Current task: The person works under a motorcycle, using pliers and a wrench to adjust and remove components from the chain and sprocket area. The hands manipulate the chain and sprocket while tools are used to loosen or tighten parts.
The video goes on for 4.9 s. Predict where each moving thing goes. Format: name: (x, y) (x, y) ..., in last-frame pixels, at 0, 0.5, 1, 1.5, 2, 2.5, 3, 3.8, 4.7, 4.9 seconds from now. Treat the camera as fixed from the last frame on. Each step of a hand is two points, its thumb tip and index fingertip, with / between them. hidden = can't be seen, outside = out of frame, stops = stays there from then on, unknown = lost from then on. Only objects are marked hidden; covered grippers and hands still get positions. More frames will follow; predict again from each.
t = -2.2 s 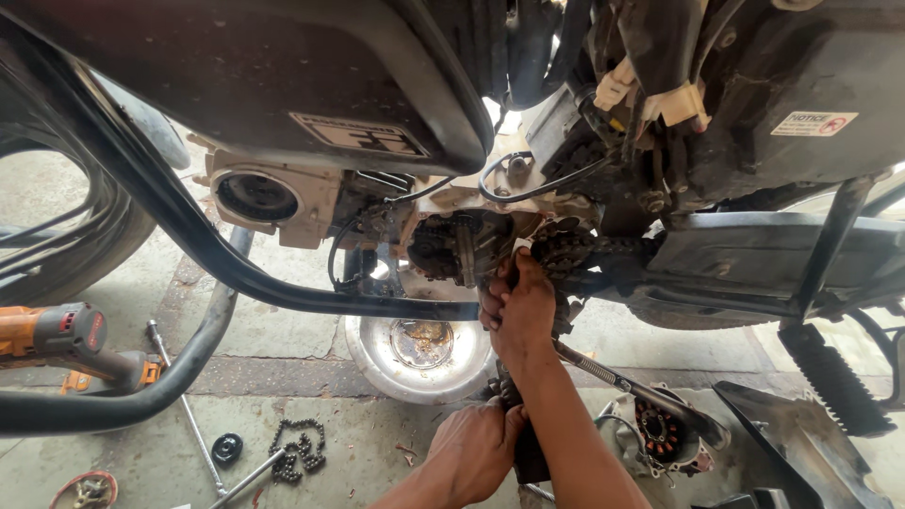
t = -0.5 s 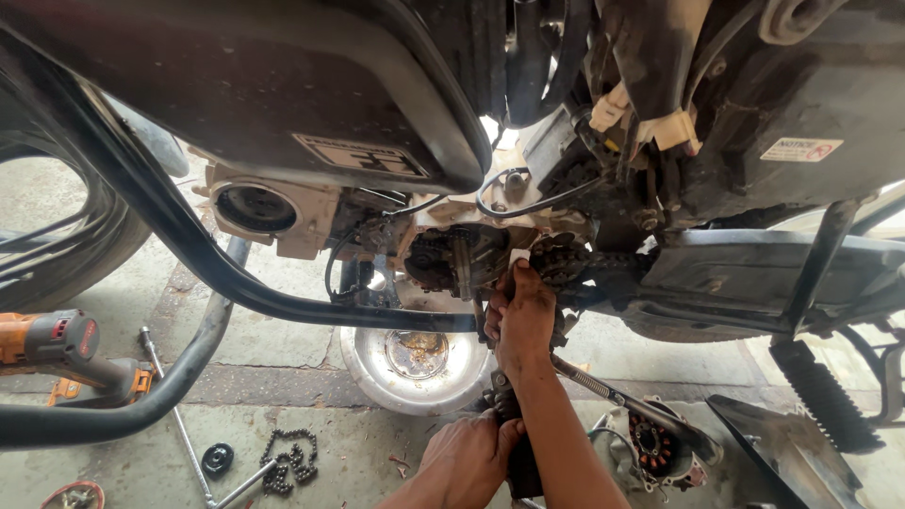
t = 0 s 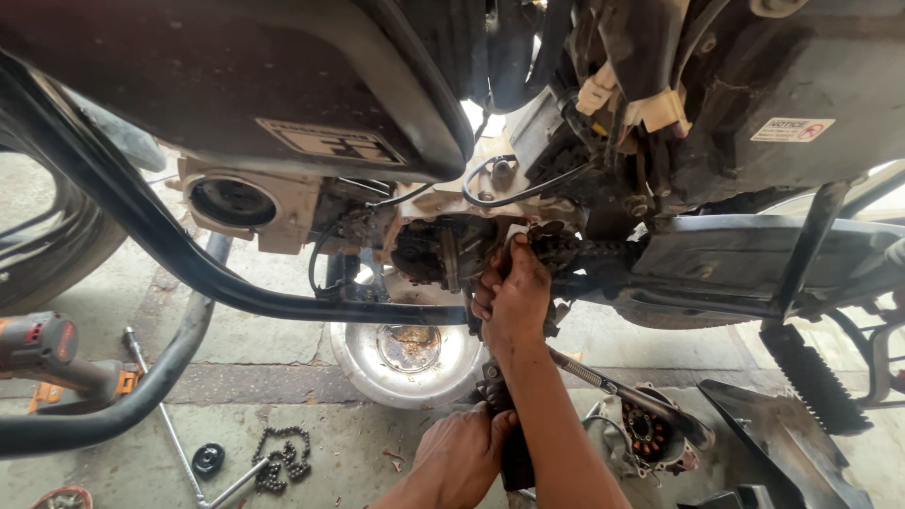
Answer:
flat metal scraper blade: (515, 239) (507, 255) (506, 252) (506, 238) (513, 243) (515, 239) (518, 237) (515, 238) (525, 232) (485, 238)
right hand: (521, 240)/(505, 267) (510, 257)/(497, 281) (511, 251)/(499, 277) (509, 239)/(497, 269) (517, 248)/(500, 270) (524, 238)/(507, 262) (527, 236)/(512, 260) (521, 243)/(505, 265) (535, 226)/(514, 253) (509, 242)/(484, 275)

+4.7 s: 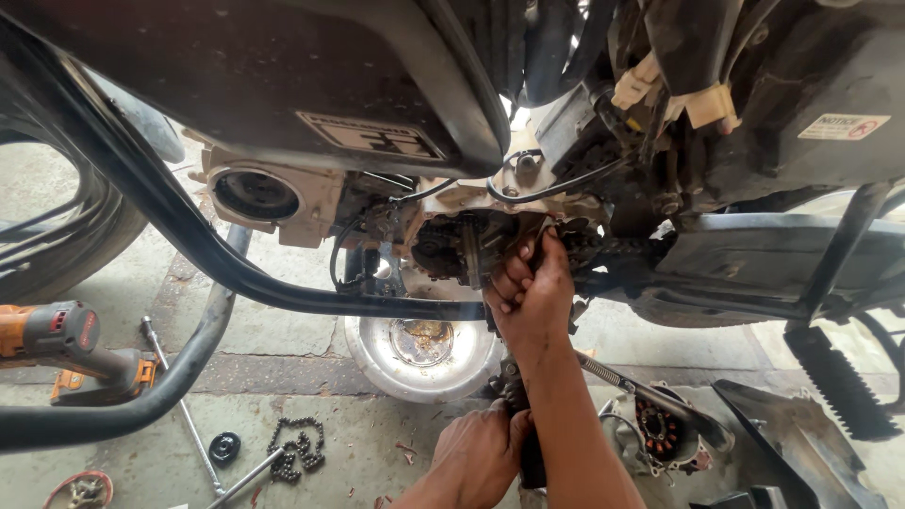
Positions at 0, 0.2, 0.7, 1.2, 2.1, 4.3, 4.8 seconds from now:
flat metal scraper blade: (544, 230) (505, 236) (553, 340) (529, 330) (532, 328) hidden hidden
left hand: (526, 409)/(502, 427) (522, 411)/(502, 423) (525, 263)/(527, 237) (522, 235)/(531, 222) (519, 223)/(529, 210) outside outside
right hand: (555, 224)/(533, 252) (529, 240)/(502, 274) (530, 351)/(525, 353) (517, 343)/(514, 342) (519, 339)/(513, 337) unknown

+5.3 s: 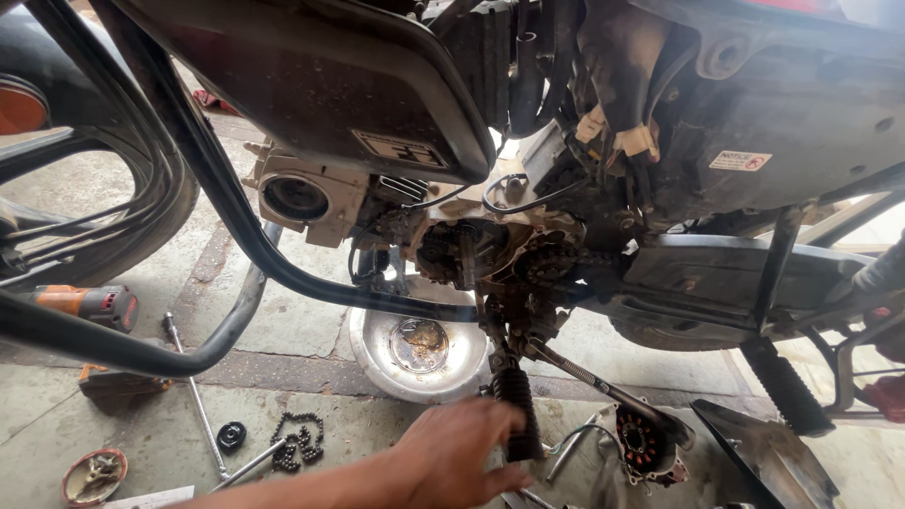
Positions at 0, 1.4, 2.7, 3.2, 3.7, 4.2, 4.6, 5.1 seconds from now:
flat metal scraper blade: hidden hidden hidden hidden hidden (516, 506) (516, 506) (516, 430)
blue-handled pliers: hidden (558, 305) (421, 508) (389, 467) (440, 437) stops
left hand: (523, 482)/(511, 436) (597, 299)/(572, 319) outside outside outside/(259, 487) (403, 495)/(406, 479) (471, 426)/(472, 417) (558, 455)/(556, 416)
right hand: (543, 481)/(525, 458) (606, 349)/(558, 330) outside outside/(469, 473) outside outside outside/(535, 486) (553, 451)/(570, 422)

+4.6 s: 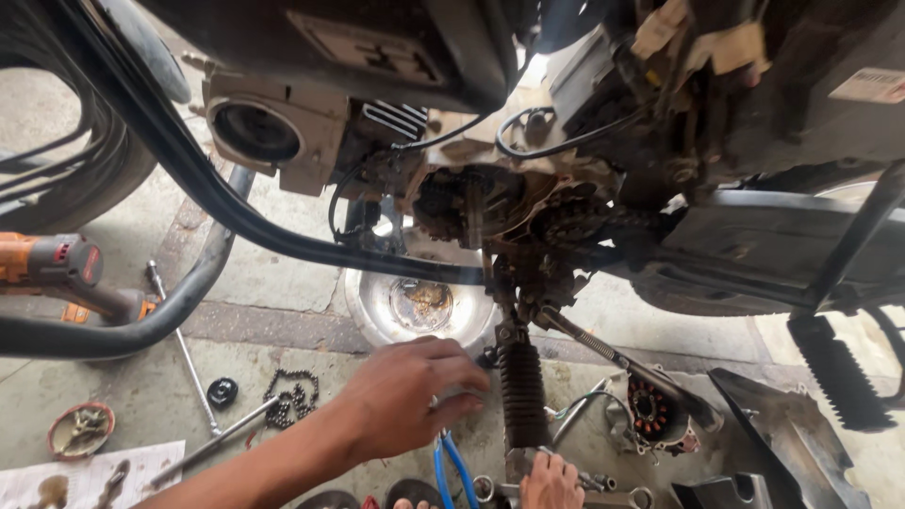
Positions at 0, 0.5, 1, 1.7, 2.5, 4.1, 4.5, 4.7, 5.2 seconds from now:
flat metal scraper blade: (520, 464) (525, 397) (532, 285) (533, 216) (529, 220) hidden (499, 381) (514, 376) (550, 366)
T-handle wrench with twisted bar: hidden hidden hidden hidden hidden (556, 477) (655, 432) (716, 404) (588, 292)
left hand: (478, 404)/(480, 393) (575, 443)/(573, 397) (539, 266)/(541, 261) (526, 215)/(520, 211) (519, 216)/(520, 219) outside (481, 390)/(486, 376) (557, 360)/(567, 350) (539, 366)/(531, 350)
right hand: (527, 469)/(540, 446) (563, 418)/(583, 389) (532, 316)/(525, 299) (522, 247)/(504, 244) (515, 249)/(501, 254) outside (586, 487)/(599, 479) (638, 437)/(637, 430) (581, 321)/(571, 328)

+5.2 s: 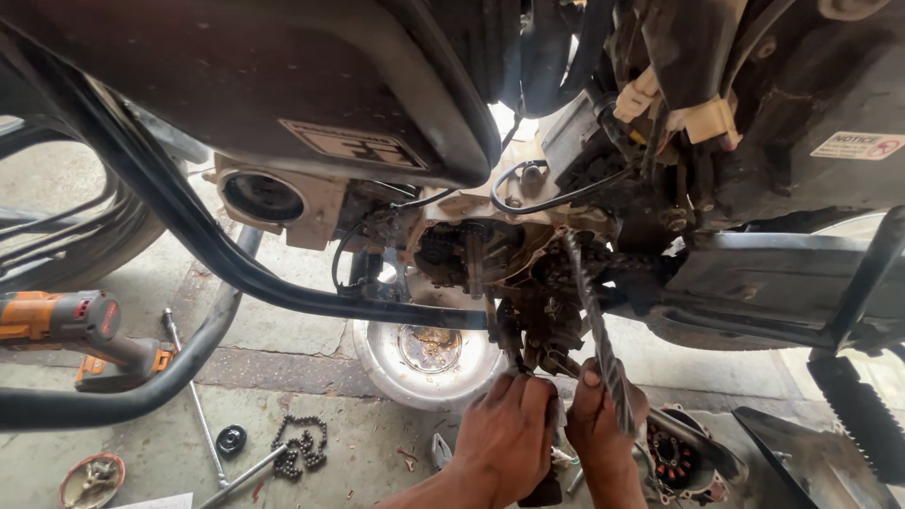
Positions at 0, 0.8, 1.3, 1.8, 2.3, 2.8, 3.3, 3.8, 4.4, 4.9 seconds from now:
T-handle wrench with twisted bar: (597, 334) (597, 334) (590, 319) (593, 320) (599, 332) (625, 365) (597, 325) (591, 327) (576, 319) (577, 318)
right hand: (591, 365)/(581, 371) (595, 373)/(583, 386) (584, 365)/(576, 370) (585, 364)/(572, 378) (588, 371)/(573, 384) (586, 373)/(576, 373) (583, 365)/(573, 375) (583, 361)/(567, 372) (565, 360)/(565, 371) (584, 352)/(581, 364)

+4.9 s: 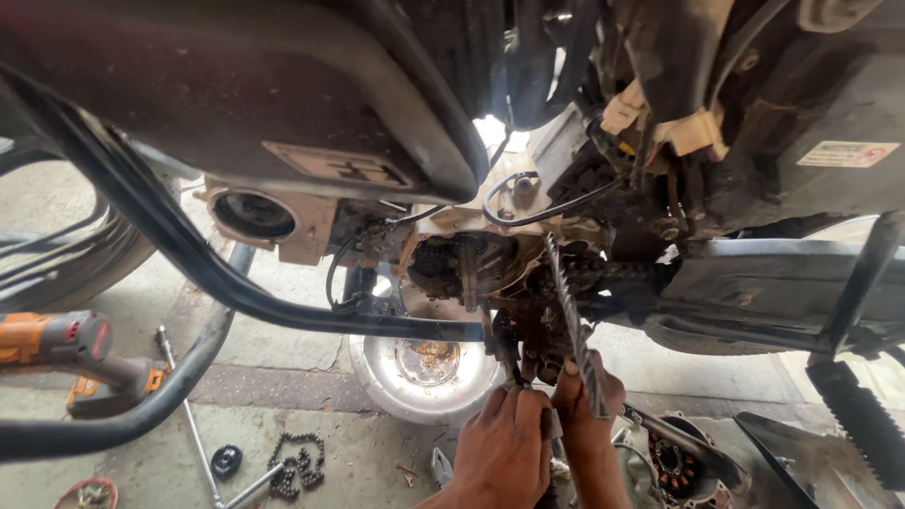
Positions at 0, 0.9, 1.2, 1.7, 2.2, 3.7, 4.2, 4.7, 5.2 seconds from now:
T-handle wrench with twisted bar: (574, 327) (585, 322) (585, 325) (607, 337) (619, 366) (592, 335) (611, 364) (614, 368) (594, 323)
right hand: (582, 361)/(579, 373) (575, 371)/(574, 380) (580, 370)/(571, 382) (595, 370)/(581, 384) (585, 379)/(577, 379) (583, 370)/(572, 383) (582, 373)/(572, 382) (585, 379)/(572, 383) (586, 368)/(575, 382)

